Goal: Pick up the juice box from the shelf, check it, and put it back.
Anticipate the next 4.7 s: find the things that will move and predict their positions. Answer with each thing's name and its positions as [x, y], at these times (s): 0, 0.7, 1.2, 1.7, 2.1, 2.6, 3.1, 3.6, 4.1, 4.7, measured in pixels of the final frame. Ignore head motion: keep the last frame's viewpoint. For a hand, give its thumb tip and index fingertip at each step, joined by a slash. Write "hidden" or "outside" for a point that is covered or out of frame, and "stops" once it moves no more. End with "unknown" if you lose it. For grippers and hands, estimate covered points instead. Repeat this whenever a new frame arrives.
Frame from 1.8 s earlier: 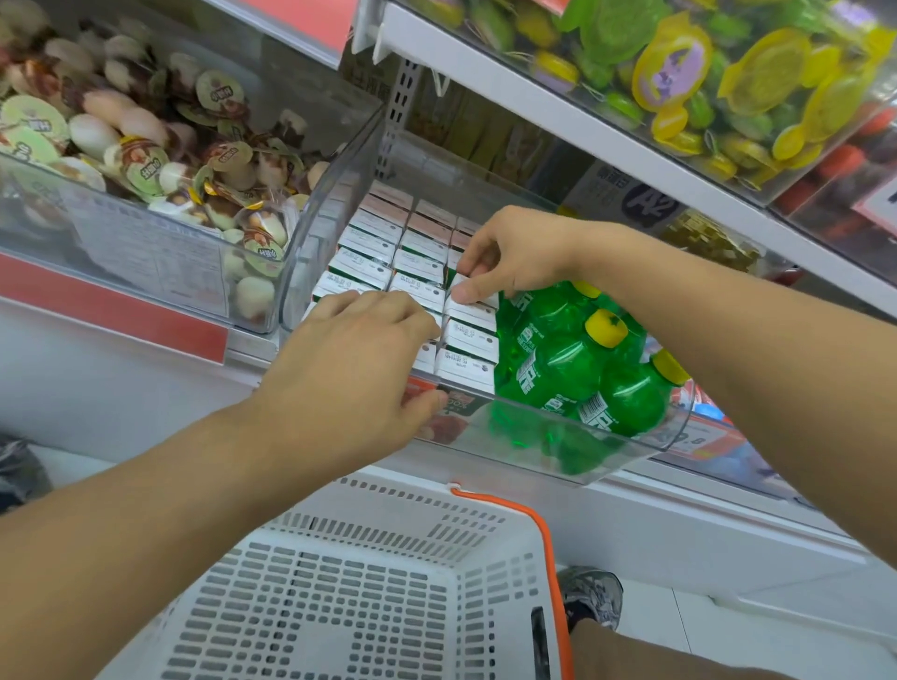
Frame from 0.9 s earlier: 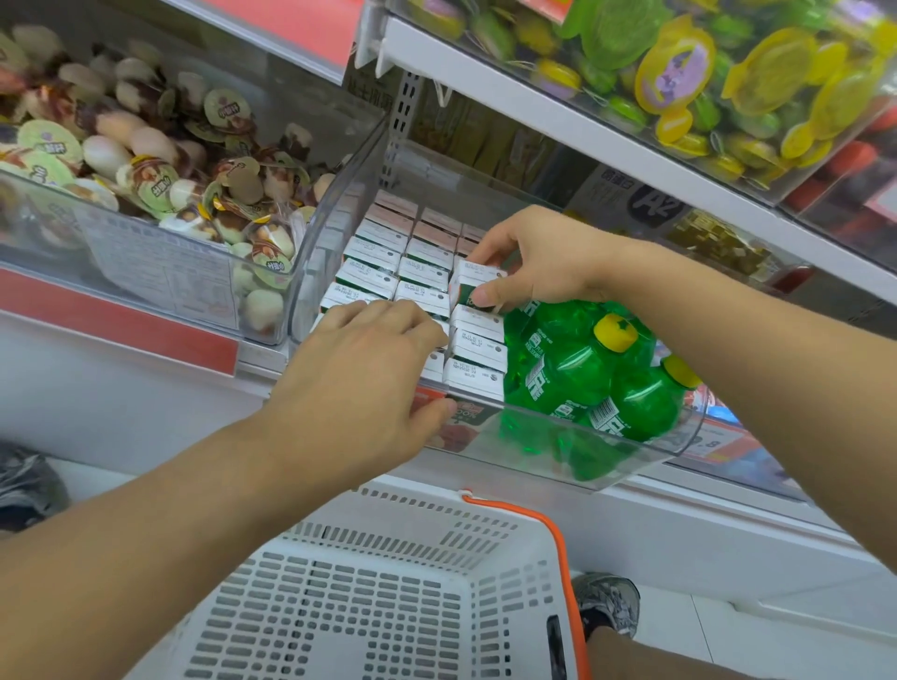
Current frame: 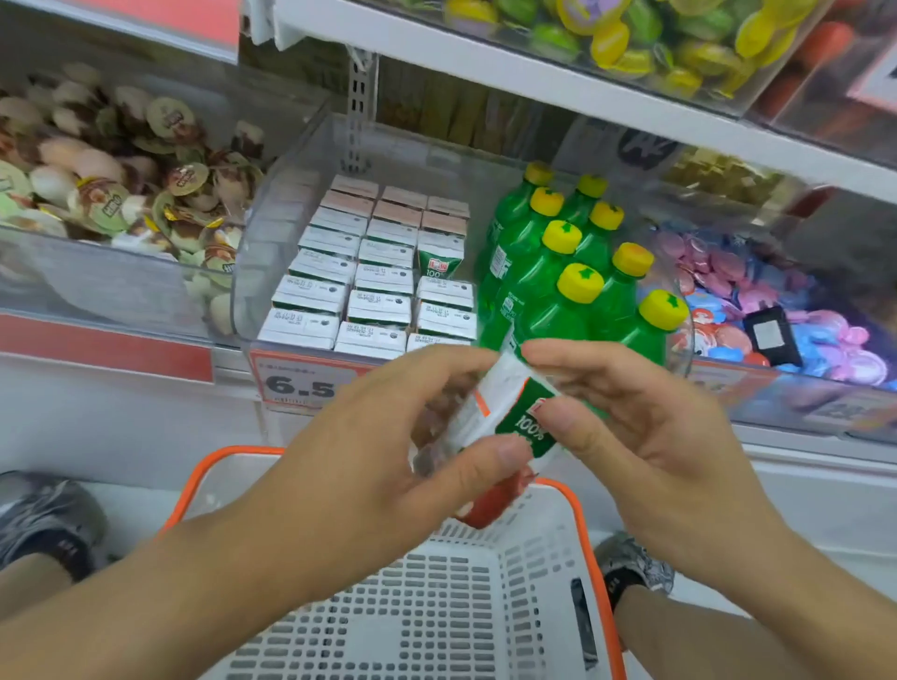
small apple juice box: [493, 437] [494, 498] [506, 490] [491, 516] [487, 508] [478, 480] [488, 470] [484, 490] [483, 496] [478, 502]
left hand: [525, 448]/[518, 369] [511, 446]/[526, 444] [510, 548]/[525, 440] [484, 583]/[502, 447] [506, 555]/[510, 468] [502, 517]/[508, 453] [464, 499]/[493, 450] [504, 447]/[478, 404] [471, 440]/[467, 431] [463, 449]/[464, 441]
right hand: [541, 408]/[523, 361] [538, 431]/[503, 432] [525, 429]/[490, 426] [500, 525]/[485, 454] [520, 487]/[492, 447] [519, 487]/[514, 466] [524, 483]/[519, 465] [519, 472]/[501, 449] [505, 516]/[486, 457] [504, 501]/[482, 468]

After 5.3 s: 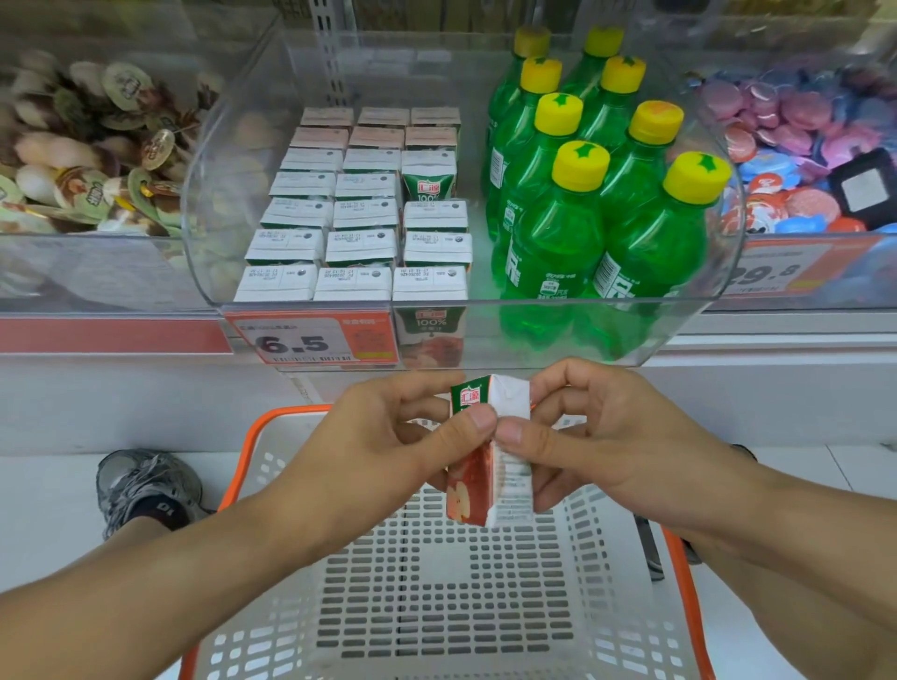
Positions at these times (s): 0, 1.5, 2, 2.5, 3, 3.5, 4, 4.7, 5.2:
small apple juice box: [489, 450] [501, 461] [491, 400] [513, 395] [505, 392] [506, 321] [446, 102] [424, 181] [414, 188]
left hand: [495, 418]/[509, 376] [511, 460]/[527, 402] [463, 396]/[480, 374] [486, 387]/[498, 355] [506, 436]/[515, 345] [448, 301]/[449, 263] [409, 322]/[384, 277] [411, 313]/[389, 269] [411, 312]/[389, 266]
right hand: [504, 438]/[513, 405] [481, 422]/[491, 475] [529, 427]/[514, 389] [543, 438]/[510, 394] [550, 401]/[535, 393] [557, 373]/[539, 314] [454, 136]/[448, 69] [430, 213]/[425, 181] [426, 249]/[401, 222]

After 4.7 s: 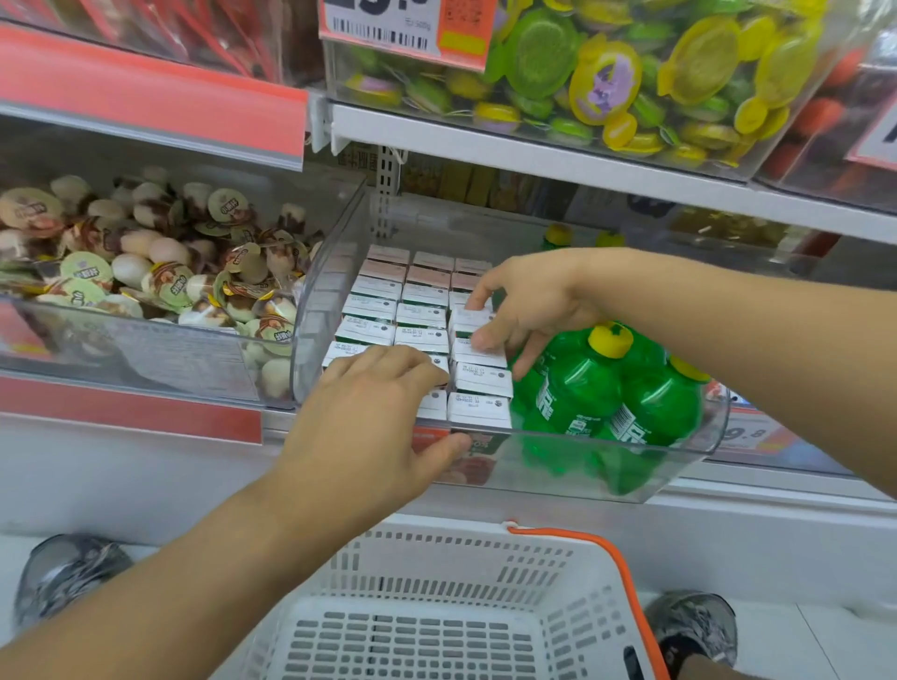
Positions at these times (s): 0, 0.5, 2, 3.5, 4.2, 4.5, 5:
small apple juice box: [461, 300] [461, 300] [486, 267] [471, 634] [348, 641] [348, 639] [354, 643]
left hand: [470, 435]/[442, 391] [470, 434]/[441, 387] [479, 383]/[442, 302] [452, 659]/[447, 578] [207, 659]/[231, 588] [212, 641]/[234, 575] [441, 475]/[431, 446]
right hand: [478, 348]/[470, 319] [473, 377]/[452, 351] [496, 265]/[506, 226] [450, 679]/[464, 598] [324, 655]/[338, 621] [358, 631]/[360, 611] [496, 481]/[494, 479]

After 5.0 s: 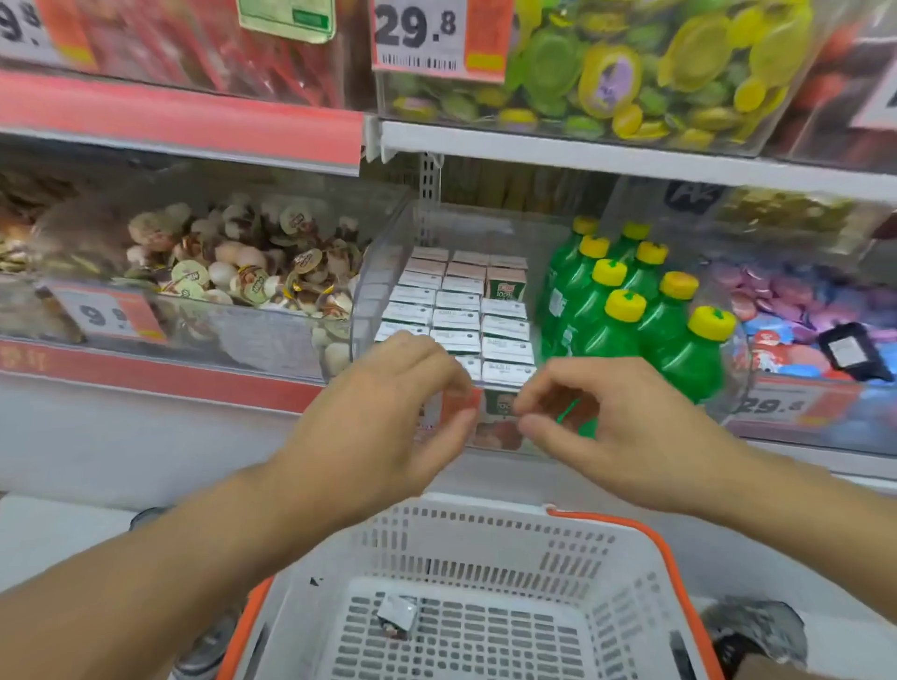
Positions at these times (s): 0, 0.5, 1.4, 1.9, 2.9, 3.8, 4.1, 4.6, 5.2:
small apple juice box: [506, 283] [501, 285] [517, 258] [556, 454] [579, 459] [584, 453] [586, 443] [582, 475] [569, 485]
left hand: [472, 413]/[464, 395] [487, 398]/[470, 355] [494, 328]/[468, 262] [573, 452]/[560, 409] [554, 422]/[573, 416] [582, 461]/[587, 415] [575, 451]/[580, 405] [585, 436]/[545, 419] [552, 422]/[572, 417]
right hand: [521, 426]/[518, 422] [496, 277]/[487, 254] [532, 273]/[524, 222] [597, 432]/[578, 403] [603, 530]/[588, 385] [610, 437]/[576, 441] [641, 460]/[581, 425] [614, 442]/[588, 435] [561, 497]/[522, 464]

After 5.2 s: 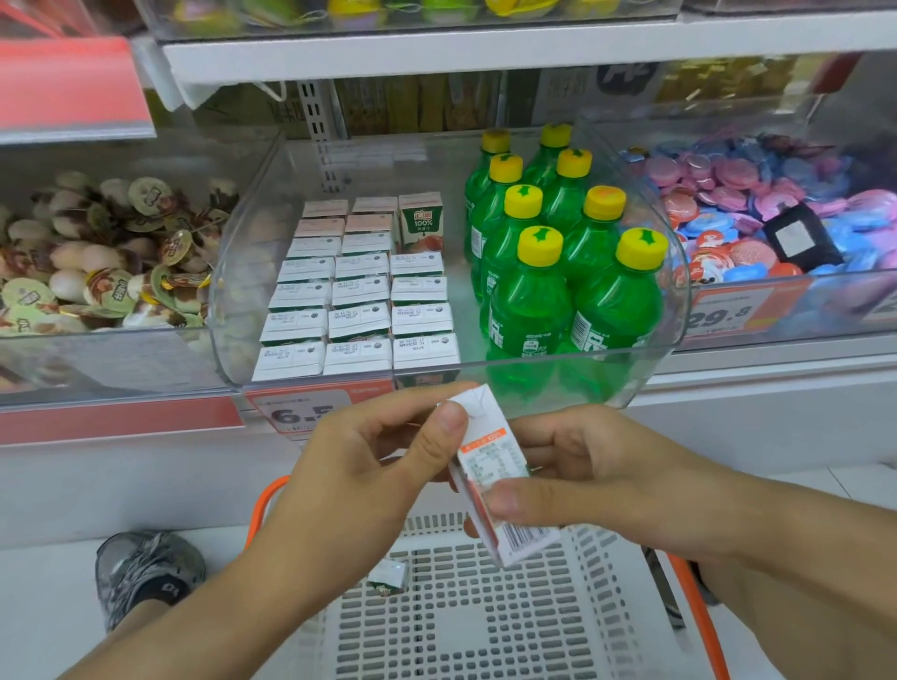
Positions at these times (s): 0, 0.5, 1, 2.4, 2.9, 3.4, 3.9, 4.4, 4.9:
small apple juice box: [499, 477] [493, 452] [503, 462] [519, 420] [527, 427] [504, 418] [501, 461] [488, 422] [497, 446]
left hand: [460, 421]/[492, 398] [444, 401]/[481, 384] [457, 418]/[438, 427] [465, 433]/[469, 384] [491, 474]/[496, 396] [455, 429]/[475, 392] [493, 489]/[503, 413] [486, 461]/[497, 383] [470, 437]/[478, 401]
right hand: [486, 501]/[443, 463] [529, 552]/[458, 372] [493, 528]/[475, 405] [524, 439]/[494, 366] [530, 395]/[505, 415] [544, 432]/[498, 378] [537, 478]/[511, 443] [539, 441]/[512, 392] [502, 506]/[498, 421]

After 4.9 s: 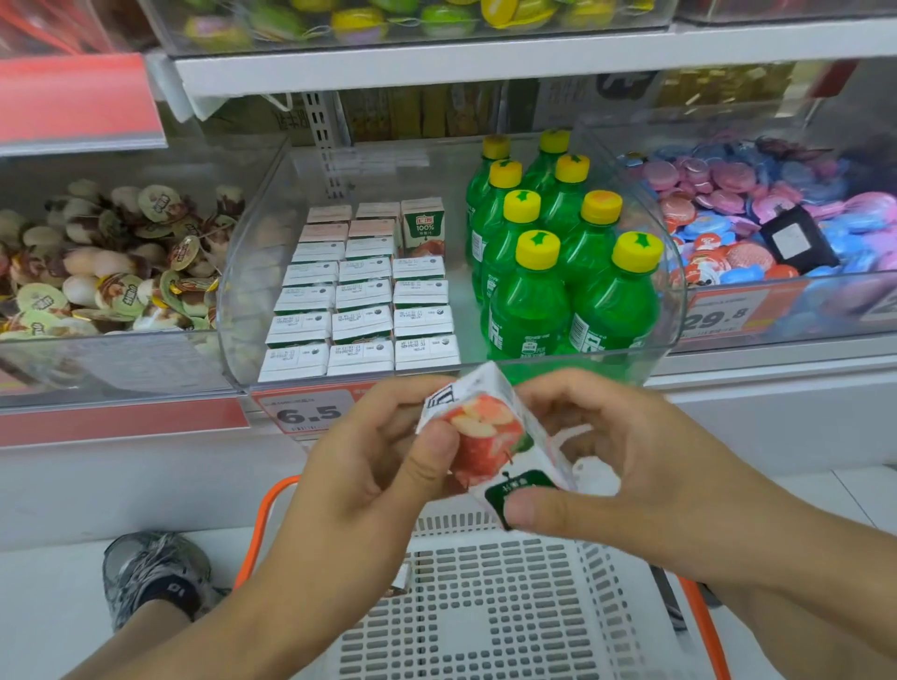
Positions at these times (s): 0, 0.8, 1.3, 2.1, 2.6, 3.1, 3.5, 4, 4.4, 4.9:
small apple juice box: [493, 443] [425, 211] [416, 244] stops
small apple juice box: [423, 224] [423, 224] [423, 224] [416, 213] [362, 204] [464, 464] [511, 457] [524, 467] [507, 449] [499, 456]
left hand: [467, 434]/[475, 399] [420, 392]/[394, 344] [408, 383]/[393, 346] [410, 381]/[397, 344] [323, 289]/[307, 258] [446, 439]/[478, 395] [524, 482]/[497, 403] [541, 505]/[530, 396] [530, 479]/[524, 415] [481, 475]/[495, 422]
right hand: [498, 501]/[495, 419] [460, 245]/[449, 185] [413, 256]/[414, 232] [425, 215]/[418, 203] [399, 214]/[361, 165] [512, 441]/[462, 391] [520, 421]/[491, 395] [556, 422]/[508, 380] [520, 489]/[514, 416] [532, 436]/[504, 426]

